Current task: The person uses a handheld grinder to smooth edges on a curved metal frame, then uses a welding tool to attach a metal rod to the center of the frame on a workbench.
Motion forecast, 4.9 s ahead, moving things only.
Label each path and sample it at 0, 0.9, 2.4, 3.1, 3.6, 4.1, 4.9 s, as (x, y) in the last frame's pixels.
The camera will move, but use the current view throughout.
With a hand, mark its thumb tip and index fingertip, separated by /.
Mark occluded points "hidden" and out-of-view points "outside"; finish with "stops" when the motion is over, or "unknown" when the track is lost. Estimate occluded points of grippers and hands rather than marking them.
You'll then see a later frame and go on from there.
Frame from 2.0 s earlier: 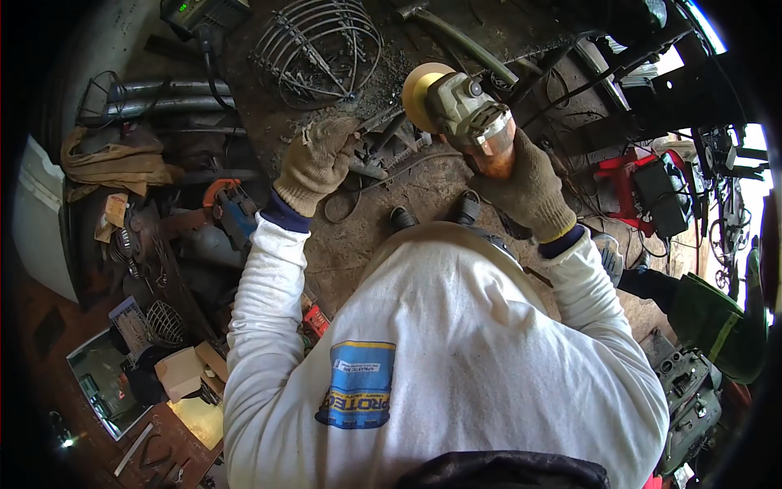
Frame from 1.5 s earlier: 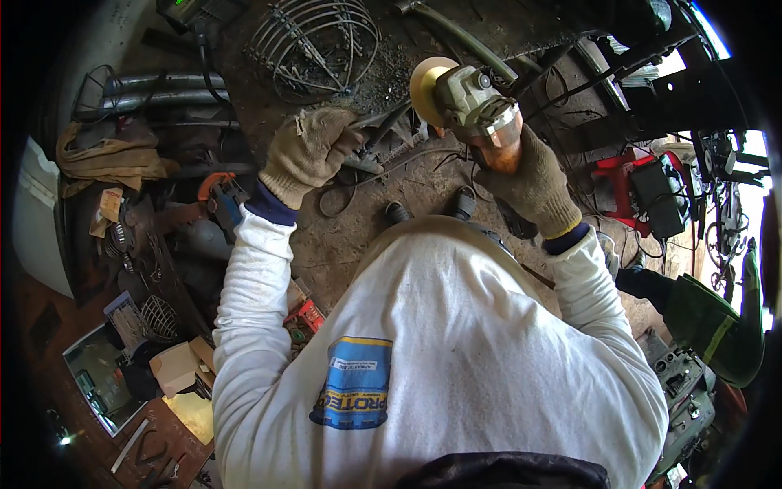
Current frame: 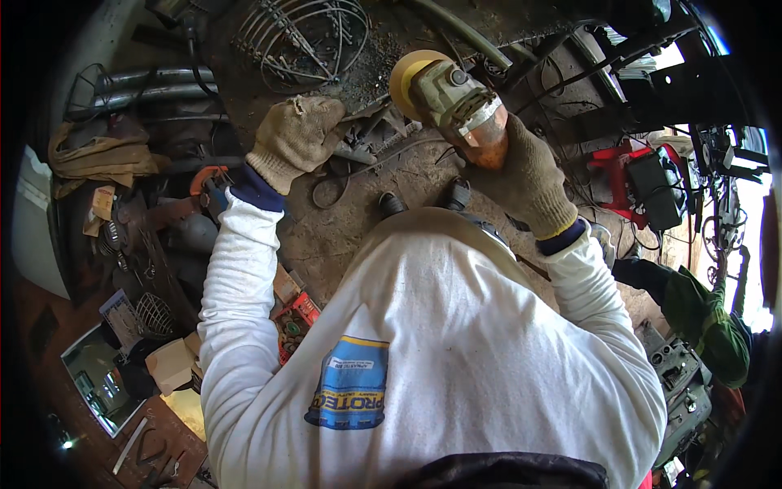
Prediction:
orange angle grinder: (469, 115) (469, 108) (475, 105) (470, 99) (467, 97) (466, 102) (484, 103)
thin curved metal rod: (363, 112) (361, 98) (362, 87) (365, 95) (368, 102) (364, 99) (269, 114)
left hand: (331, 129)/(339, 109) (339, 109)/(343, 102) (338, 105)/(340, 97) (342, 105)/(342, 100) (345, 109)/(343, 103) (347, 112)/(347, 105) (270, 142)/(261, 137)
right hand: (466, 171)/(489, 122) (467, 164)/(491, 115) (476, 160)/(500, 101) (472, 154)/(492, 106) (471, 150)/(493, 103) (474, 155)/(493, 105) (478, 158)/(491, 113)

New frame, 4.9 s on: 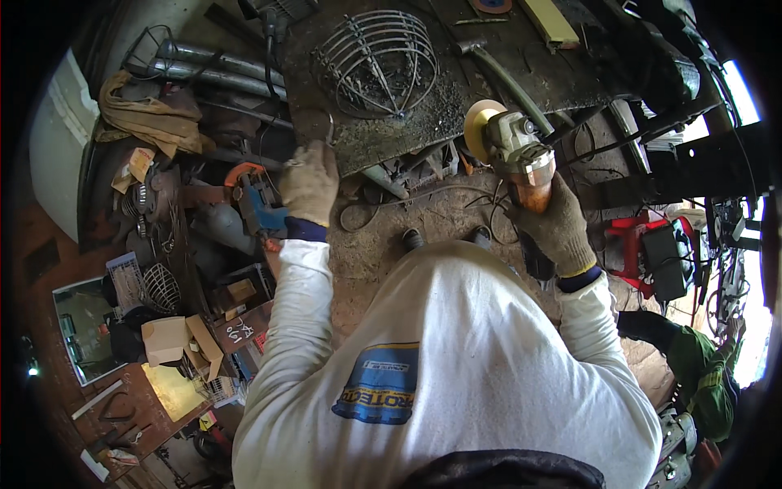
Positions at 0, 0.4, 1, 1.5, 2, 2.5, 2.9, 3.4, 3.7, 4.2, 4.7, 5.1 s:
orange angle grinder: (523, 161) (515, 155) (463, 104) (453, 93) (463, 97) (465, 98) (464, 98) (461, 97) stops
left hand: (324, 155)/(318, 148) (339, 169)/(328, 146) (503, 180)/(521, 171) (478, 114)/(529, 120) (492, 128)/(537, 129) (494, 124)/(537, 124) (495, 124)/(536, 122) (497, 119)/(533, 118) (497, 116)/(532, 115) (497, 119)/(532, 116) (492, 119)/(531, 115) (490, 126)/(525, 111)
right hand: (510, 210)/(527, 171) (506, 205)/(523, 165) (469, 150)/(477, 103) (463, 132)/(467, 90) (465, 129)/(459, 82) (468, 124)/(465, 81) (467, 123)/(467, 82) (473, 122)/(467, 80) stops

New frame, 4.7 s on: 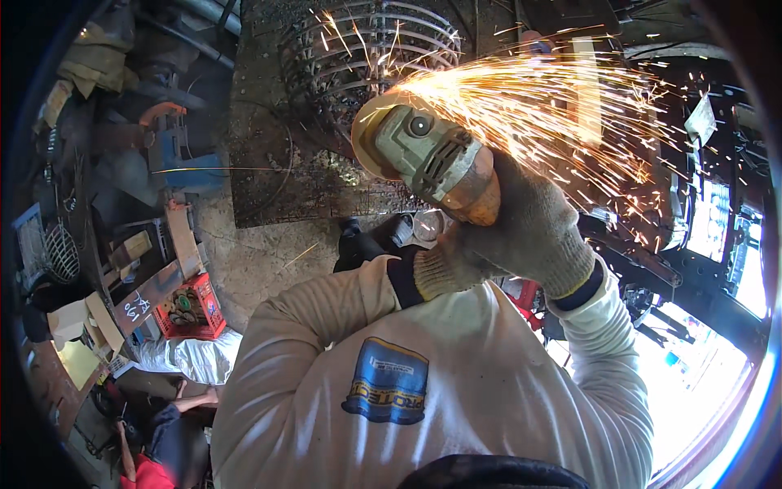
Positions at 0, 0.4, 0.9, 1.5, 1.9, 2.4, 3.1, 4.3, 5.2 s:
left hand: (475, 201)/(514, 207) (465, 197)/(511, 202) (468, 205)/(506, 199) (458, 201)/(513, 211) (465, 204)/(505, 212) (459, 202)/(508, 211) (471, 206)/(511, 211) (472, 214)/(516, 212) (484, 203)/(522, 210)

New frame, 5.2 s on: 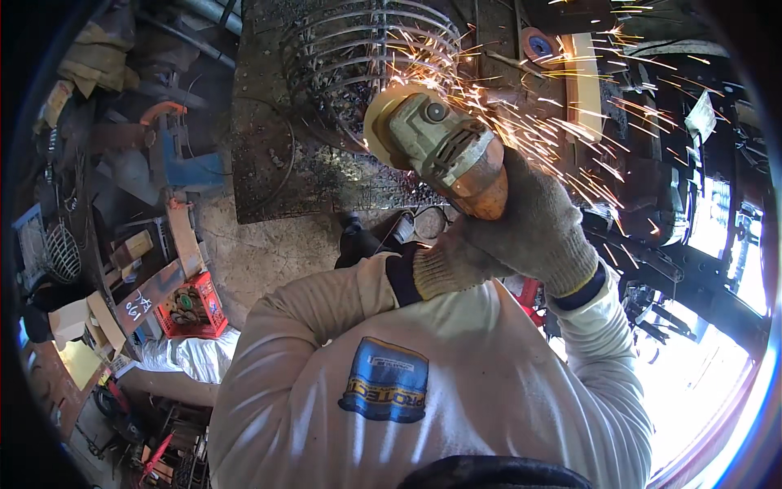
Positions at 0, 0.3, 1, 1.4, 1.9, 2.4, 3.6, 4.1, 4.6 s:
orange angle grinder: (462, 156) (459, 154) (461, 157) (455, 156) (454, 156) (454, 155) (455, 153) (452, 157) (543, 161)
left hand: (486, 198)/(523, 205) (469, 192)/(520, 203) (461, 187)/(522, 196) (491, 222)/(513, 204) (471, 217)/(514, 207) (490, 203)/(511, 200) (470, 191)/(522, 203) (458, 201)/(511, 206) (520, 274)/(531, 231)
right hand: (464, 221)/(485, 155) (466, 222)/(484, 155) (467, 223)/(487, 159) (460, 221)/(479, 157) (463, 224)/(481, 160) (463, 221)/(479, 155) (462, 223)/(479, 156) (463, 225)/(478, 157) (520, 217)/(534, 175)

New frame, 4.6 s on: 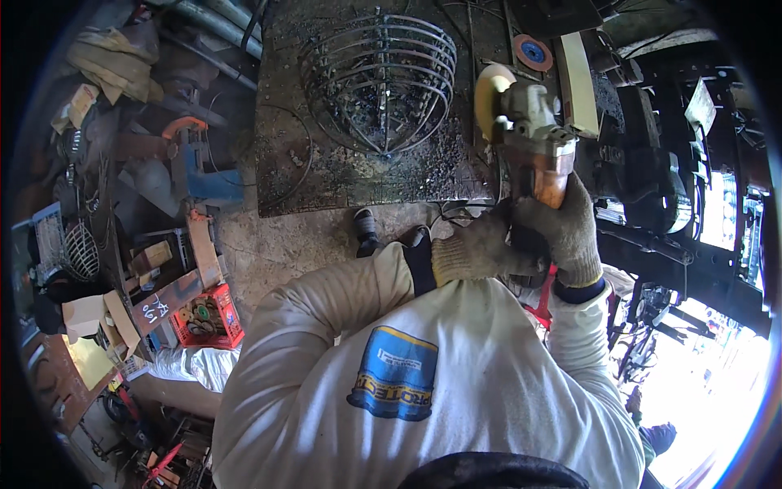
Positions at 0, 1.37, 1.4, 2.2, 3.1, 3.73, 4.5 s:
orange angle grinder: (540, 153) (562, 152) (563, 150) (549, 130) (542, 126) (544, 131) (533, 133)
left hand: (529, 266)/(537, 224) (538, 237)/(524, 208) (538, 226)/(519, 199) (473, 258)/(475, 218) (335, 250)/(329, 247) (315, 265)/(306, 259) (445, 5)/outside
right hand: (520, 202)/(532, 165) (562, 178)/(548, 156) (561, 173)/(549, 155) (545, 156)/(534, 158) (538, 156)/(545, 151) (535, 191)/(563, 179) (521, 197)/(553, 181)

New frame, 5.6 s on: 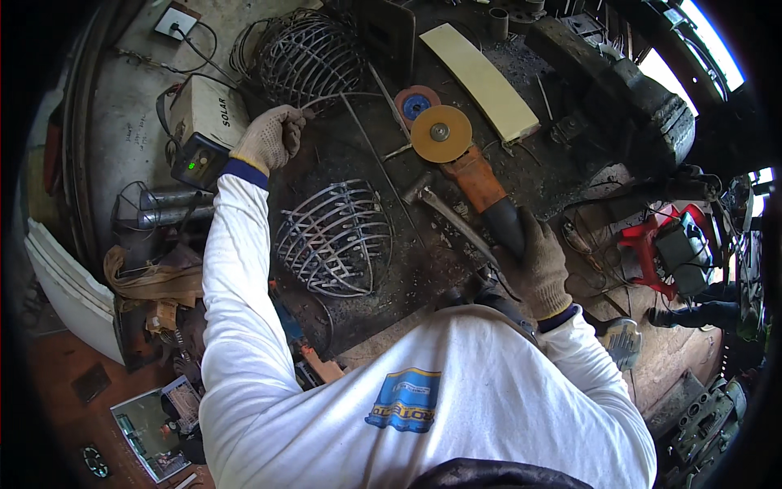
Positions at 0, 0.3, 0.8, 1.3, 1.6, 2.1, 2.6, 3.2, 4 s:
thin curved metal rod: (342, 94) (318, 75) (263, 66) (251, 125) (270, 118) (315, 145) stops
cream rectangular panel: (481, 82) (481, 82) (481, 82) (481, 82) (481, 82) (481, 82) (481, 82) (478, 69) (519, 114)
left hand: (296, 114)/(306, 113) (265, 115)/(274, 109) (215, 160)/(214, 154) (214, 179)/(214, 177) (261, 162)/(259, 155) (307, 159)/(298, 152) (244, 274)/(242, 262) (272, 336)/(273, 331) (272, 336)/(272, 330)

